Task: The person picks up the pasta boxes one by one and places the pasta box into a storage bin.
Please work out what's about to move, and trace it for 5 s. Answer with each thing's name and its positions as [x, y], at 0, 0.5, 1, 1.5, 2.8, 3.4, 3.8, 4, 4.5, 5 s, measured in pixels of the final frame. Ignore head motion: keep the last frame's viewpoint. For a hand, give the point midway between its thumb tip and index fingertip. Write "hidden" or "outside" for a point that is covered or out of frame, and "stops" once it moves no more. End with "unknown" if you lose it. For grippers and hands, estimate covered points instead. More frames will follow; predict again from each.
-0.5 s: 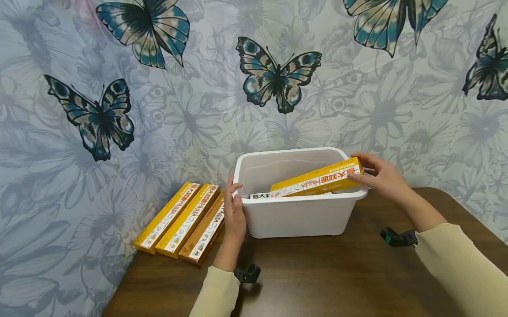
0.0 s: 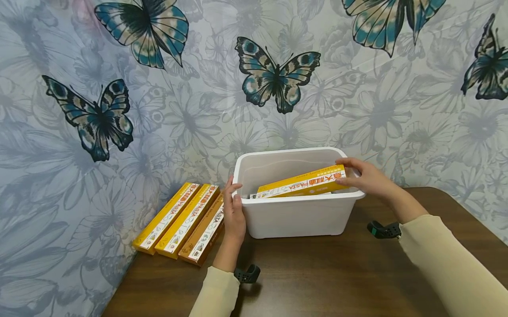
brown pasta box: [206, 230] [206, 230] [206, 230] [206, 230] [216, 220] [214, 223] [213, 224] [213, 224] [210, 222] [211, 220]
white plastic storage bin: [298, 203] [298, 203] [297, 203] [302, 204] [308, 205] stops
left hand: [240, 191] [240, 192] [240, 191] [243, 189] [211, 225] [201, 241] [199, 245] [198, 247] [193, 240] [191, 236]
right hand: [336, 172] [344, 169] [353, 180] [361, 184] [368, 184] stops

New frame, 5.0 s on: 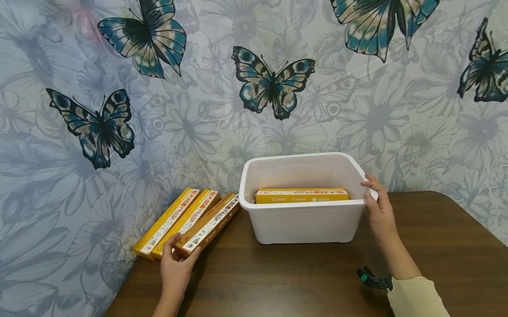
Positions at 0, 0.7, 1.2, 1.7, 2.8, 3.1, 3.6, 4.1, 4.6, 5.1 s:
brown pasta box: [209, 225] [209, 222] [200, 205] [214, 183] [273, 192] [283, 195] [302, 201] [302, 201] [302, 201] hidden
left hand: [189, 241] [182, 238] [170, 225] [175, 205] [225, 177] [245, 181] [260, 189] [258, 190] [246, 198] [224, 209]

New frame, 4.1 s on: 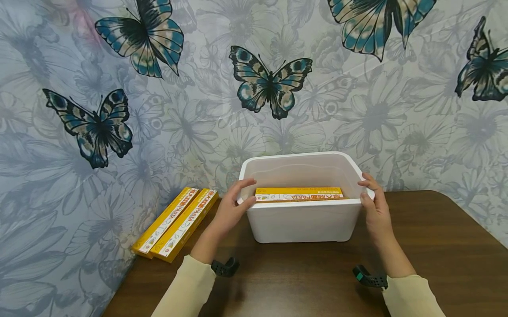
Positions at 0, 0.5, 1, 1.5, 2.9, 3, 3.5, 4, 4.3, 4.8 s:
yellow pasta box: [185, 225] [185, 225] [185, 225] [185, 225] [188, 222] [189, 222] [186, 218] [187, 218] [186, 218] [180, 206]
left hand: [255, 189] [243, 198] [221, 209] [180, 219] [174, 239] [174, 240] [164, 232] [160, 231] [158, 229] [152, 222]

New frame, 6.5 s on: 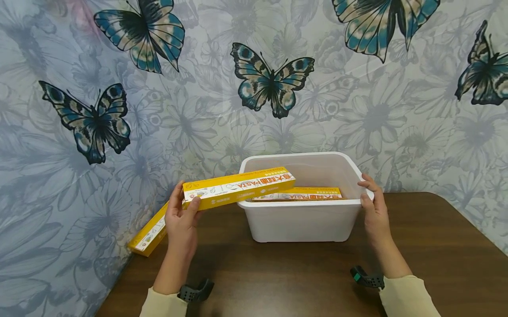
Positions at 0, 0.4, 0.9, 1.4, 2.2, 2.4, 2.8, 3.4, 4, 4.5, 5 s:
yellow pasta box: [239, 188] [260, 188] [279, 191] [298, 194] [302, 197] stops
yellow pasta box: [155, 229] [155, 229] [155, 229] [155, 229] [155, 229] [155, 229] [155, 229] [155, 229] [155, 229] [165, 220] [165, 220]
left hand: [189, 189] [210, 178] [231, 178] [252, 182] [257, 186] [256, 187] [248, 192] [219, 204] [173, 217] [150, 229] [142, 237]

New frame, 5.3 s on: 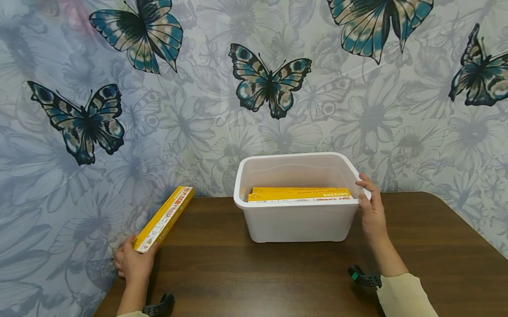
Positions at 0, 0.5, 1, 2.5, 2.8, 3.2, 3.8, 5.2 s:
yellow pasta box: [164, 220] [164, 220] [162, 218] [172, 193] [183, 182] [204, 174] [235, 179] [293, 186]
left hand: [140, 243] [143, 244] [138, 235] [140, 213] [146, 203] [162, 191] [190, 180] unknown

